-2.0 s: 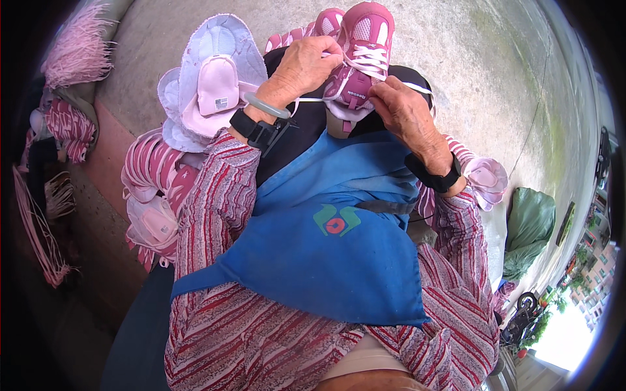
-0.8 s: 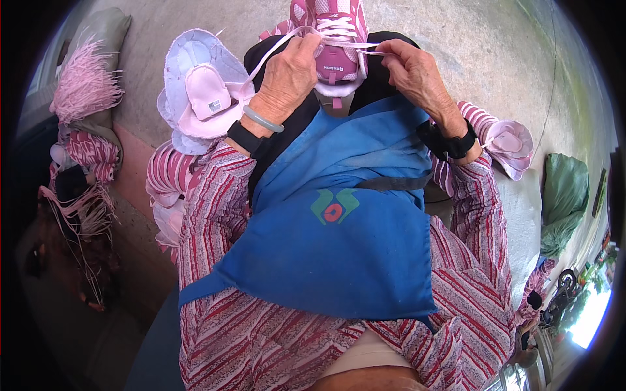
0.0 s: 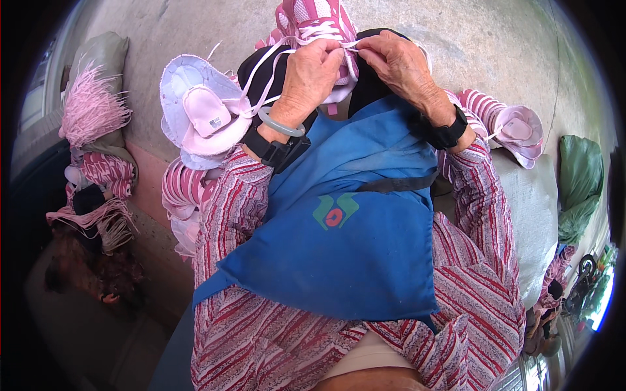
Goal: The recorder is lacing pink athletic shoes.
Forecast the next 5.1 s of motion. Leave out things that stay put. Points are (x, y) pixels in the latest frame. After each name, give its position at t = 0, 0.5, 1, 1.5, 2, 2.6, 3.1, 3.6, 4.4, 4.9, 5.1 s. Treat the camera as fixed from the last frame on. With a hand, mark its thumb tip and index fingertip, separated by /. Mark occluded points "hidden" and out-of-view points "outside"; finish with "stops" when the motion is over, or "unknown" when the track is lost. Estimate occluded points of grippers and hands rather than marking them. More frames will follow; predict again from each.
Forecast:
pink athletic shoe upper: (321, 37) (320, 34) (322, 30) (320, 32) (316, 33) (322, 34) (315, 37) (303, 49) (303, 49) (318, 46) (331, 42)
light pink shoelace: (321, 35) (320, 32) (322, 31) (321, 32) (317, 35) (262, 97) (279, 108) (312, 97) (327, 100) (340, 67) (346, 64)
left hand: (343, 50)/(342, 51) (341, 49)/(342, 49) (342, 49)/(340, 45) (341, 50)/(336, 48) (341, 115)/(340, 117) (326, 72)/(334, 83) (300, 66)/(330, 87) (325, 81)/(341, 98) (341, 120)/(336, 143) (318, 50)/(308, 45) (323, 45)/(314, 32)
right hand: (366, 50)/(365, 44) (357, 37)/(360, 34) (357, 45)/(359, 39) (357, 58)/(359, 43) (338, 93)/(319, 71) (195, 293)/(216, 286) (196, 327)/(204, 315) (354, 64)/(346, 52) (360, 47)/(369, 65) (341, 69)/(334, 81) (339, 70)/(333, 82)

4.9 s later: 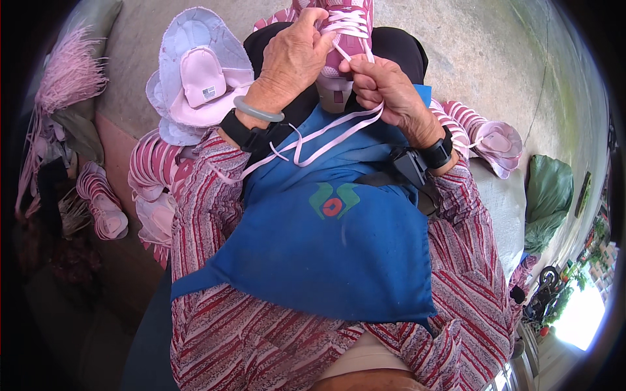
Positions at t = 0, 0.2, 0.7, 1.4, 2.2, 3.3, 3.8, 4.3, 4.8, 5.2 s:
light pink shoelace: (357, 57) (362, 55) (358, 56) (354, 23) (347, 31) stops
left hand: (338, 36)/(328, 29) (342, 33)/(336, 19) (319, 26)/(315, 23) (357, 72)/(359, 94) (52, 137)/(58, 122) (332, 57)/(324, 50) (340, 45)/(336, 40) (335, 47)/(329, 43) stops
right hand: (358, 59)/(348, 69) (356, 60)/(346, 70) (368, 69)/(360, 84) (357, 75)/(345, 54) (592, 92)/(584, 74) (354, 65)/(358, 80) (351, 67)/(355, 83) stops

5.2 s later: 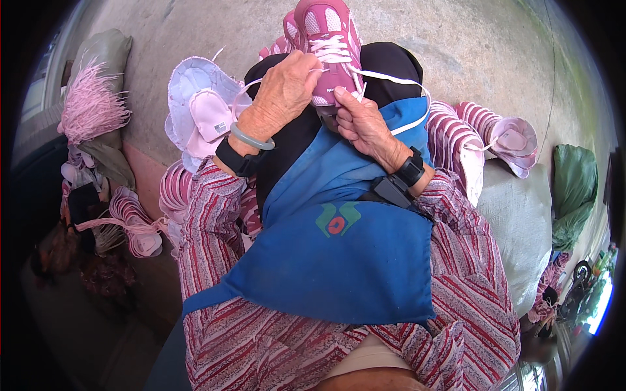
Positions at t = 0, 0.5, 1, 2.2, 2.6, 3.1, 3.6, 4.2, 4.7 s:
pink athletic shoe upper: (331, 55) (331, 57) (328, 55) (319, 61) (319, 61) (325, 59) (326, 56) (331, 52) (335, 52)
light pink shoelace: (332, 54) (330, 57) (328, 53) (341, 77) (362, 85) (350, 73) (341, 63) (340, 55) (343, 54)
left hand: (323, 70)/(320, 67) (338, 112)/(335, 114) (334, 85)/(343, 78) (483, 190)/(476, 201) (422, 165)/(420, 177) (317, 84)/(332, 88) (326, 73)/(334, 76) (334, 61)/(344, 70) (337, 62)/(347, 65)
right hand: (341, 89)/(347, 103) (358, 93)/(353, 102) (347, 70)/(346, 60) (362, 71)/(353, 80) (467, 164)/(461, 163) (372, 61)/(369, 66) (352, 58)/(356, 57) (355, 62)/(366, 61) (354, 60)/(363, 60)

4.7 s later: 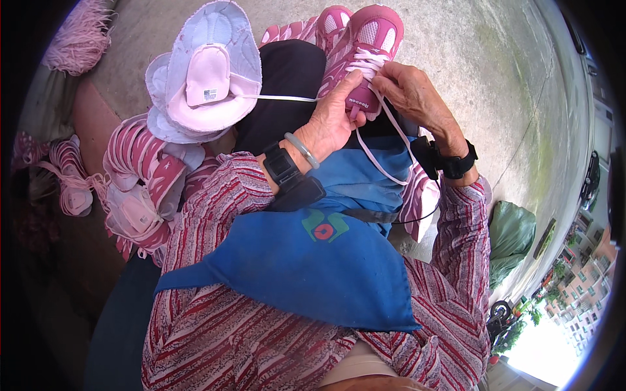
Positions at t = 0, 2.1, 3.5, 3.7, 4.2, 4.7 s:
pink athletic shoe upper: (365, 65) (370, 63) (348, 63) stops
light pink shoelace: (369, 68) (372, 63) (207, 100) (333, 73) (344, 62) (331, 65)
left hand: (360, 73)/(362, 78) (360, 82)/(368, 80) (264, 39)/(275, 55) (226, 22)/(254, 47) (181, 27)/(229, 25) (185, 37)/(182, 34)
right hand: (378, 79)/(383, 81) (375, 84)/(367, 73) (224, 132)/(218, 121) (375, 68)/(378, 61) (379, 81)/(394, 69) (423, 65)/(419, 81)

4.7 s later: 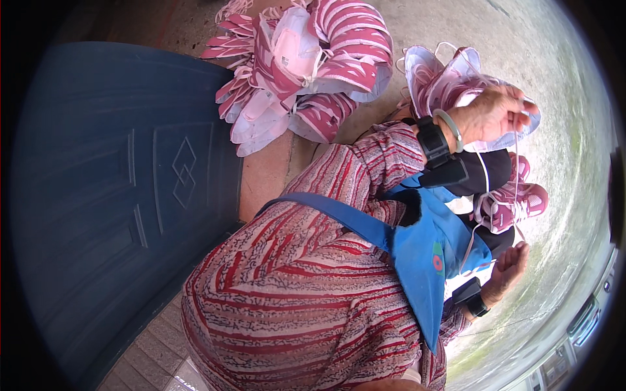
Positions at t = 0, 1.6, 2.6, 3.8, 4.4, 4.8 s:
light pink shoelace: (517, 200) (512, 183) (514, 202) (510, 200) (512, 209) (511, 203)
left hand: (523, 103)/(521, 96) (514, 92)/(515, 87) (508, 188)/(493, 180) (511, 174)/(502, 167) (515, 209)/(516, 199) (511, 197)/(510, 187)
right hand: (526, 244)/(516, 246) (504, 256)/(502, 260) (502, 233)/(504, 229) (507, 238)/(510, 233) (499, 242)/(504, 237) (500, 243)/(502, 238)

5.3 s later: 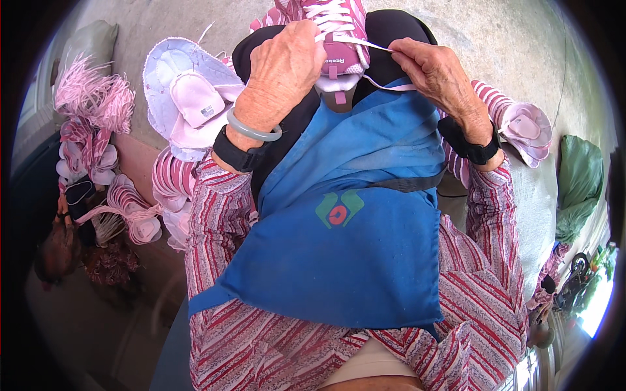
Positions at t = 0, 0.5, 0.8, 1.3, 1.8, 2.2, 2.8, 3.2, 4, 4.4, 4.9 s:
light pink shoelace: (335, 27) (328, 27) (333, 32) (326, 31) (338, 29) (336, 27) (339, 26) (335, 27) (331, 28) (334, 20) (330, 9)
left hand: (323, 42)/(311, 35) (319, 35)/(308, 35) (316, 39)/(308, 44) (279, 32)/(272, 46) (306, 54)/(305, 53) (304, 41)/(301, 38) (312, 41)/(307, 38) (308, 39)/(305, 32) (311, 47)/(304, 33) (305, 44)/(303, 24) (314, 38)/(320, 27)
right hand: (398, 56)/(394, 47) (393, 51)/(390, 43) (385, 53)/(382, 45) (426, 37)/(418, 28) (394, 83)/(393, 75) (414, 77)/(410, 67) (381, 32)/(382, 28) (376, 36)/(379, 31) (364, 32)/(375, 35) (362, 40)/(366, 27) (363, 44)/(357, 29)

